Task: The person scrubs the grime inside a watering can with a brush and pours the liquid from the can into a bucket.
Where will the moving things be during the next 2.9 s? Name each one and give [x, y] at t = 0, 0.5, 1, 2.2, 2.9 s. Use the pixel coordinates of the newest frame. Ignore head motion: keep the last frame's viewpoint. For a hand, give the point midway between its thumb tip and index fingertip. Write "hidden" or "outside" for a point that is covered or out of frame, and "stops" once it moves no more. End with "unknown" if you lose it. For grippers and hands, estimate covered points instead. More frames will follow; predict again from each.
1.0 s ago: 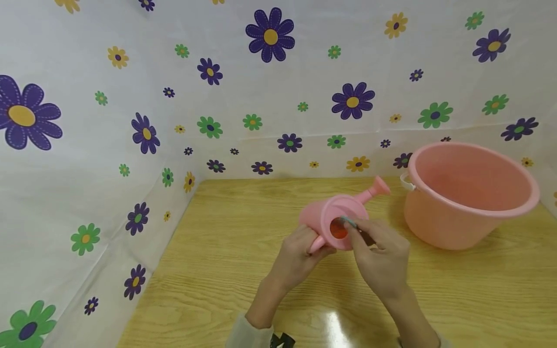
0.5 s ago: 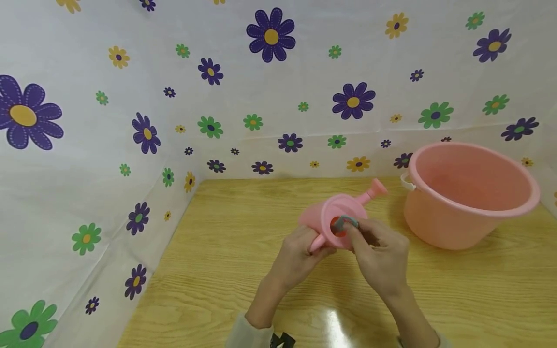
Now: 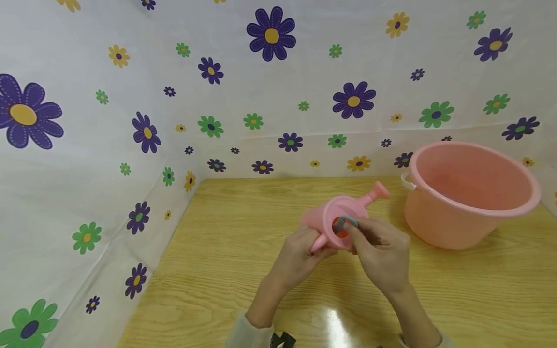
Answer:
right hand: [335, 221] [341, 220] [345, 216] [345, 219] [347, 222]

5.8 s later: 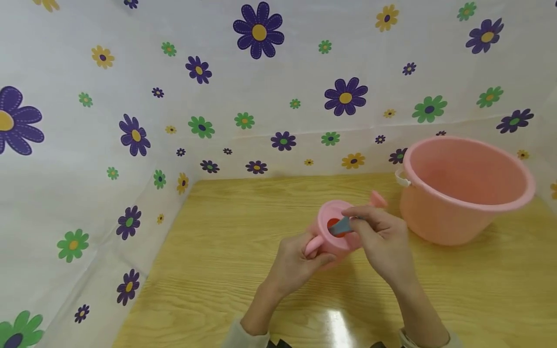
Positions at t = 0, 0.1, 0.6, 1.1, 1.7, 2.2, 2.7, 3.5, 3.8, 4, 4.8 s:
pink watering can: [336, 232] [336, 231] [331, 226] [327, 221] [332, 222] [332, 224] [334, 223] [341, 231] stops
small blue-gray brush: hidden [346, 223] [343, 224] [331, 222] [341, 219] [336, 224] [345, 221] [346, 221] [354, 222] [347, 223] [349, 221]
left hand: [318, 249] [316, 249] [316, 242] [313, 236] [312, 246] [315, 246] [316, 243] [318, 251] [322, 252] [324, 249] [321, 246]

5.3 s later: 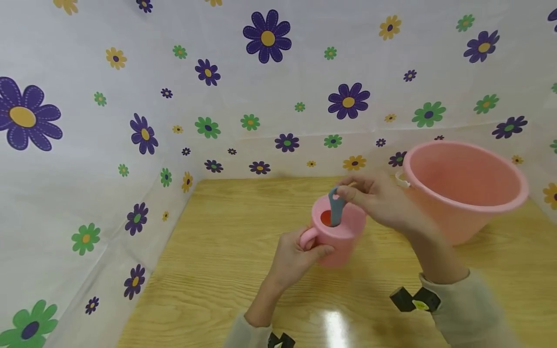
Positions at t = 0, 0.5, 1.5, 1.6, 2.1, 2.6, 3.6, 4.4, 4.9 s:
pink watering can: [337, 229] [332, 226] [324, 218] [324, 219] [323, 219] [323, 219] [337, 227] [334, 223] [336, 222]
small blue-gray brush: [336, 207] [329, 202] [328, 207] [326, 213] [327, 205] [322, 207] [335, 217] [338, 221] [340, 224]
left hand: [320, 237] [315, 234] [308, 234] [309, 233] [309, 230] [310, 235] [321, 241] [314, 246] [319, 244]
right hand: [324, 191] [314, 191] [319, 203] [317, 207] [324, 204] [318, 201] [328, 207] unknown

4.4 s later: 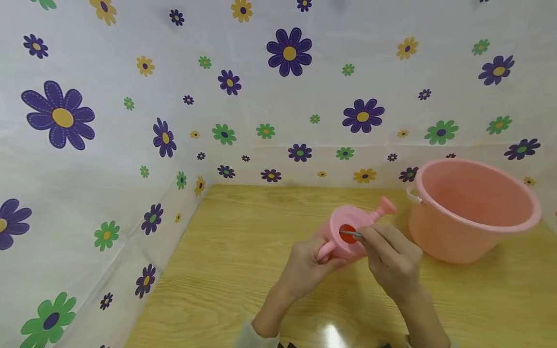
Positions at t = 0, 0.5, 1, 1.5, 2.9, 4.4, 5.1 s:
pink watering can: [346, 234] [348, 233] [350, 237] [349, 236] [337, 236] [331, 234] [331, 233]
small blue-gray brush: [354, 232] [356, 235] [365, 232] [364, 237] hidden hidden hidden
left hand: [326, 256] [330, 254] [333, 258] [330, 256] [326, 246] [318, 247] [318, 247]

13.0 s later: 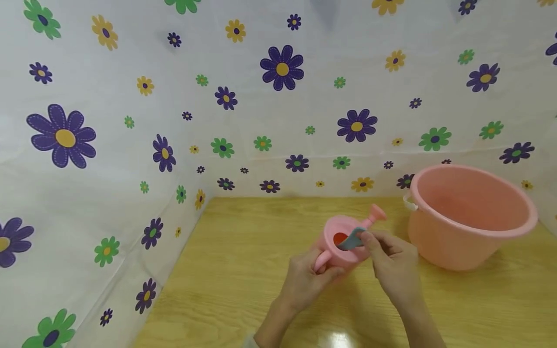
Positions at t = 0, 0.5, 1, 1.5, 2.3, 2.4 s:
left hand: [327, 261] [324, 266] [324, 272] [323, 270] [323, 266] [325, 265]
right hand: [345, 232] [337, 241] [344, 241] [346, 240] [337, 244] [336, 246]

